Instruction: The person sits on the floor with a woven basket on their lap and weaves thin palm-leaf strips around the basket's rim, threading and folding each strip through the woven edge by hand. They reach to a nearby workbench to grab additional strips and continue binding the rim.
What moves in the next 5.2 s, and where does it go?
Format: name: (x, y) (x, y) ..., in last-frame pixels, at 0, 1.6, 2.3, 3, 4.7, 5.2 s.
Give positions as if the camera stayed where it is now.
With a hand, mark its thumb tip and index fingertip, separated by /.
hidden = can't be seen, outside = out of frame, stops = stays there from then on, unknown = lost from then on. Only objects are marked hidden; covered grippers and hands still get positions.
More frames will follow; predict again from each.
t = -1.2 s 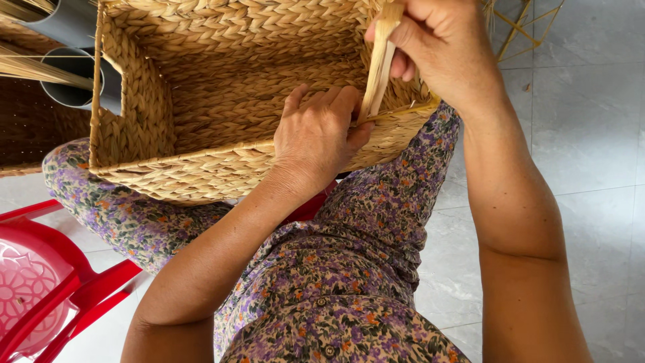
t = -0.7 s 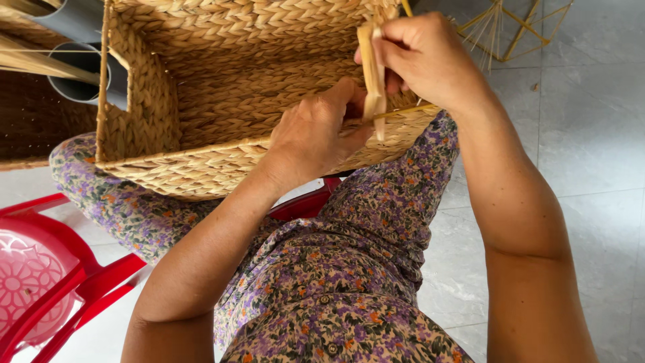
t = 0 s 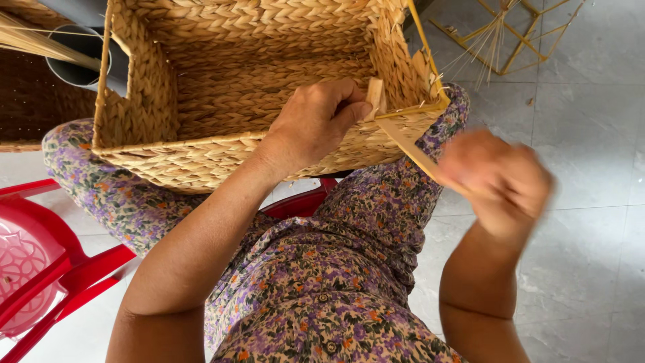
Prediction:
pale palm-leaf strip: (415, 153) (410, 55) (394, 64) (392, 64) (471, 166) (447, 111)
left hand: (368, 108)/(358, 109) (381, 121)/(369, 109) (376, 124)/(362, 105) (378, 114)/(369, 106) (383, 131)/(389, 114) (388, 108)/(381, 103)
right hand: (457, 179)/(464, 169) (451, 3)/(438, 9) (407, 17)/(389, 30) (399, 28)/(388, 30) (465, 178)/(449, 161) unknown

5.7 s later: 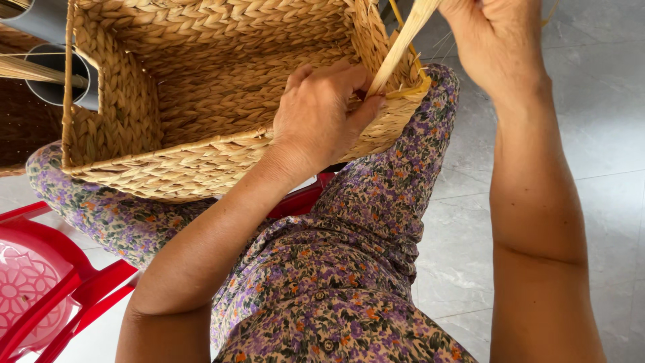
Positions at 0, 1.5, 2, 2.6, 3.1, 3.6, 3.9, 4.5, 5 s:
pale palm-leaf strip: (403, 40) (378, 79) (440, 136) (463, 64) (403, 47) (389, 60) (390, 73) (434, 126) (455, 134)
left hand: (380, 101)/(364, 94) (364, 90)/(352, 97) (368, 91)/(357, 89) (366, 110)/(372, 97) (380, 110)/(367, 95) (379, 113)/(359, 88) (385, 104)/(371, 92) (388, 92)/(365, 89) (384, 118)/(391, 94)
right hand: outside (386, 122)/(396, 112) (413, 126)/(415, 118) (418, 67)/(419, 66) (431, 5)/(429, 7) (395, 23)/(385, 20) (399, 60)/(388, 37) (451, 140)/(463, 123) (471, 138)/(461, 136)

